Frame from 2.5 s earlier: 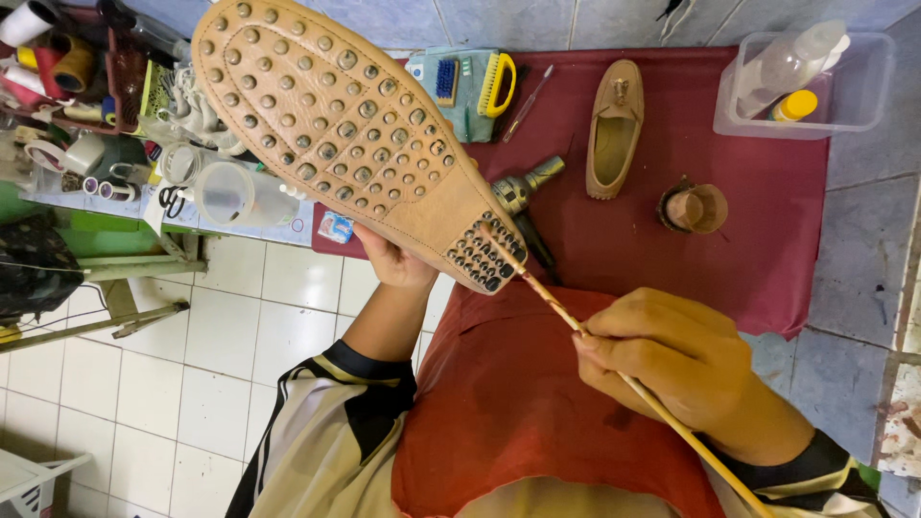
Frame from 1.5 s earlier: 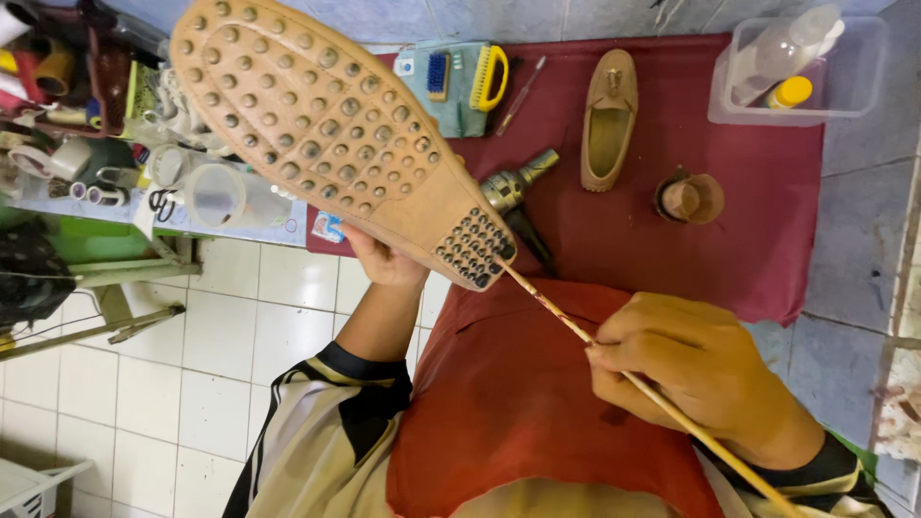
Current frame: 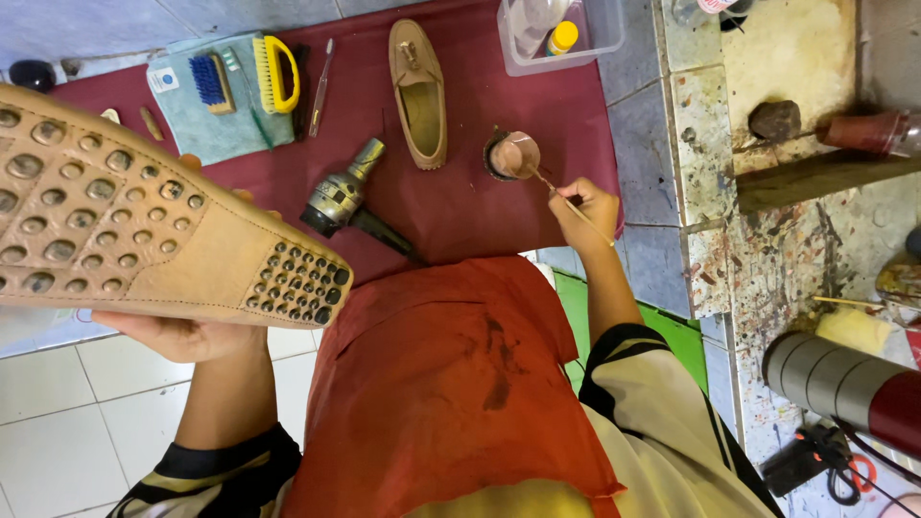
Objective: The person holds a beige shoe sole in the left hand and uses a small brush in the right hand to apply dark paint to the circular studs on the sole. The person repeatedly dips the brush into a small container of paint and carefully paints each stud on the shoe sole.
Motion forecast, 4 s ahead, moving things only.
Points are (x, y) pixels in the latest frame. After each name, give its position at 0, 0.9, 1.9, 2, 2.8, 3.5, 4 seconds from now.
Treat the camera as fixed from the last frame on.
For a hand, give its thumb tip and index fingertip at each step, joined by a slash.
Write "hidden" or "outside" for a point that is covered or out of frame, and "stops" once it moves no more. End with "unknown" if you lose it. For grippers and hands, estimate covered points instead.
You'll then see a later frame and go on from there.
beige loafer with studded sole: (122, 216) (125, 218) (79, 210) (48, 207) (65, 202) (79, 190) (86, 191)
long thin wooden paintbrush: (567, 203) (581, 210) (595, 207) (598, 209) (501, 348) (477, 394) (508, 333)
left hand: (102, 323)/(89, 199) (110, 321)/(82, 213) (120, 314)/(80, 275) (138, 295)/(91, 264) (105, 308)/(88, 237) (150, 295)/(148, 252) (172, 300)/(148, 268)
right hand: (558, 202)/(558, 206) (568, 207)/(569, 212) (581, 193)/(588, 204) (583, 196)/(589, 205) (440, 339)/(463, 343) (408, 389)/(420, 391) (436, 315)/(446, 314)

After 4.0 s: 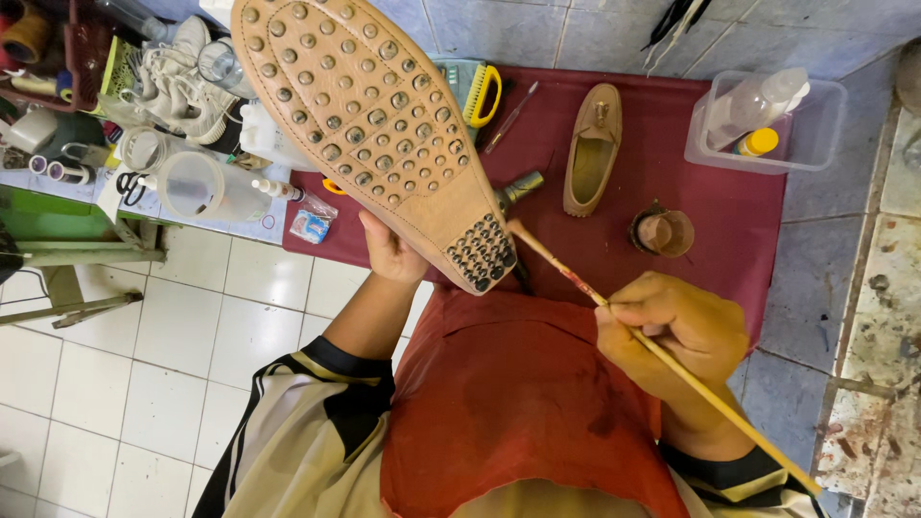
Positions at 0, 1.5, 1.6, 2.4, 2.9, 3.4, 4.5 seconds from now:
beige loafer with studded sole: (374, 132) (380, 130) (383, 131) (374, 131) (372, 131) (380, 134) (395, 137)
long thin wooden paintbrush: (663, 357) (666, 374) (660, 379) (671, 361) (690, 398) (676, 383) (671, 374)
left hand: (380, 229)/(381, 199) (364, 221)/(385, 169) (365, 221)/(387, 169) (360, 225)/(381, 175) (350, 214)/(365, 161) (351, 210)/(402, 151) (361, 210)/(413, 147)
right hand: (600, 316)/(612, 318) (594, 341)/(625, 353) (589, 345)/(615, 358) (604, 325)/(627, 334) (610, 351)/(632, 367) (603, 351)/(628, 358) (596, 333)/(624, 350)

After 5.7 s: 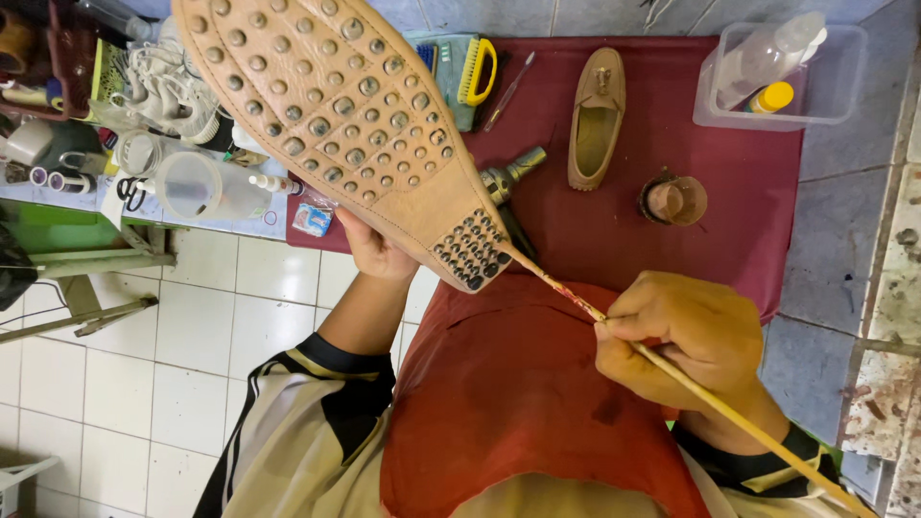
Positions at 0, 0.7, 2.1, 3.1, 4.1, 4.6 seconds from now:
beige loafer with studded sole: (343, 122) (356, 110) (377, 116) (383, 113) (340, 112) (382, 126)
long thin wooden paintbrush: (682, 378) (634, 413) (649, 405) (698, 401) (823, 334) (713, 243)
left hand: (341, 222)/(346, 165) (356, 217)/(371, 162) (355, 200)/(372, 140) (363, 207)/(381, 148) (332, 219)/(330, 159) (361, 210)/(410, 130)
right hand: (610, 314)/(616, 341) (561, 364)/(586, 385) (598, 382)/(619, 393) (620, 342)/(636, 361) (773, 286)/(786, 294) (691, 226)/(691, 228)

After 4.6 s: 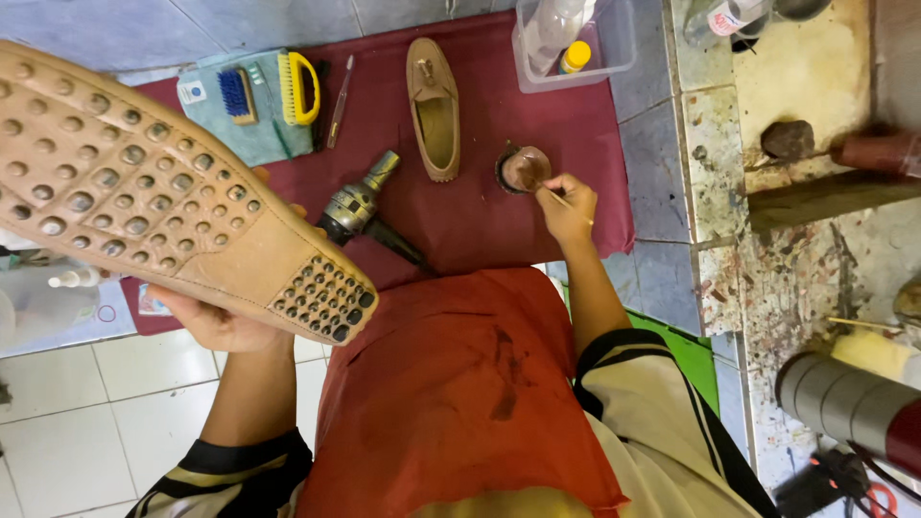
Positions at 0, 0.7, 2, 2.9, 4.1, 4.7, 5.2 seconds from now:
beige loafer with studded sole: (151, 194) (166, 192) (171, 203) (135, 202) (22, 202) (29, 198) (40, 189)
long thin wooden paintbrush: (561, 200) (588, 218) (604, 209) (605, 201) (514, 349) (537, 325) (529, 365)
left hand: (158, 301)/(197, 187) (156, 290)/(141, 198) (157, 292)/(144, 202) (159, 293)/(153, 252) (80, 324)/(63, 265) (122, 315)/(61, 273) (101, 313)/(66, 246)
right hand: (539, 190)/(540, 192) (572, 212)/(571, 217) (596, 194)/(601, 212) (586, 194)/(587, 186) (441, 323)/(450, 324) (451, 303)/(464, 304) (430, 350)/(440, 355)

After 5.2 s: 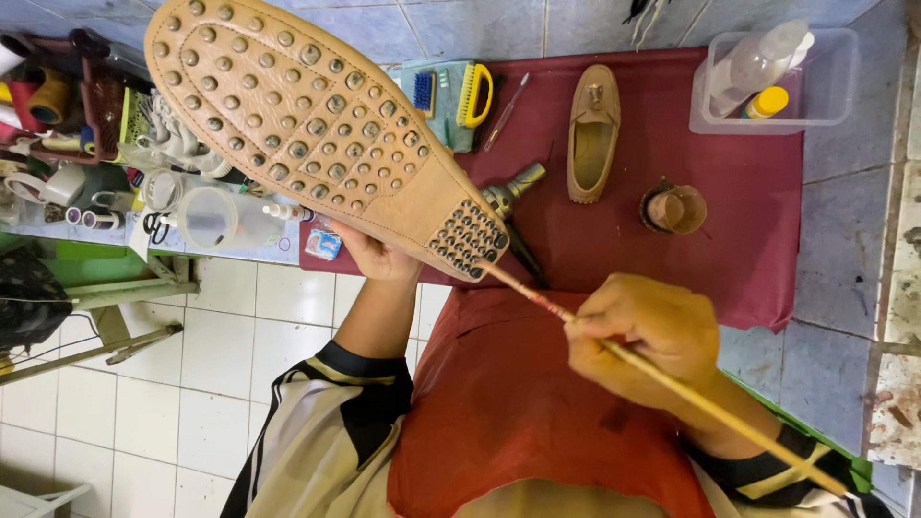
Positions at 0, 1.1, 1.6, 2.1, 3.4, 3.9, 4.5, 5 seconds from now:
beige loafer with studded sole: (319, 135) (329, 136) (341, 141) (338, 141) (334, 146) (343, 148) (341, 143) (335, 141)
long thin wooden paintbrush: (662, 377) (635, 393) (585, 400) (588, 404) (684, 393) (634, 398) (575, 413) (550, 407)
left hand: (322, 233)/(322, 178) (344, 237)/(338, 188) (345, 234)/(353, 183) (344, 236)/(348, 185) (343, 243)/(345, 190) (355, 248)/(371, 194) (352, 240)/(353, 188) (352, 242)/(352, 192)
right hand: (564, 334)/(575, 340) (552, 349)/(568, 359) (536, 368)/(545, 378) (542, 386)/(560, 392) (593, 336)/(603, 348) (581, 360)/(612, 385) (540, 369)/(550, 395) (523, 385)/(533, 400)

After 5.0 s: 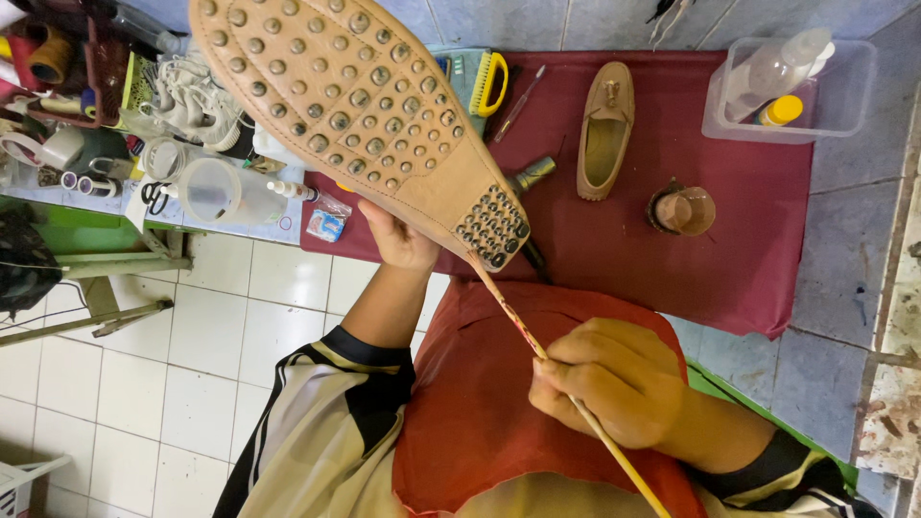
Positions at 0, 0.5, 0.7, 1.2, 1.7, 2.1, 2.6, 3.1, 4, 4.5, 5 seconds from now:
beige loafer with studded sole: (355, 112) (343, 113) (346, 114) (349, 125) (385, 147) (386, 145) (400, 144) (425, 109) (405, 107) stops
long thin wooden paintbrush: (568, 388) (619, 385) (653, 374) (775, 316) (723, 251) (728, 252) (750, 286) (679, 377) (650, 391) (655, 392) (646, 390)
left hand: (365, 218)/(368, 167) (350, 216)/(354, 160) (354, 218)/(359, 164) (351, 218)/(355, 173) (359, 217)/(358, 157) (355, 217)/(357, 160) (364, 213)/(358, 163) (377, 161)/(417, 105) (374, 185)/(399, 124) (388, 199)/(392, 146) (407, 208)/(398, 152)
right hand: (541, 365)/(552, 380) (579, 336)/(591, 357) (608, 315)/(603, 338) (747, 275)/(757, 291) (706, 240)/(704, 237) (711, 244)/(709, 241) (732, 279)/(729, 276) (641, 368)/(660, 359) (596, 354)/(603, 363) (604, 355)/(616, 369) (594, 345)/(605, 356)

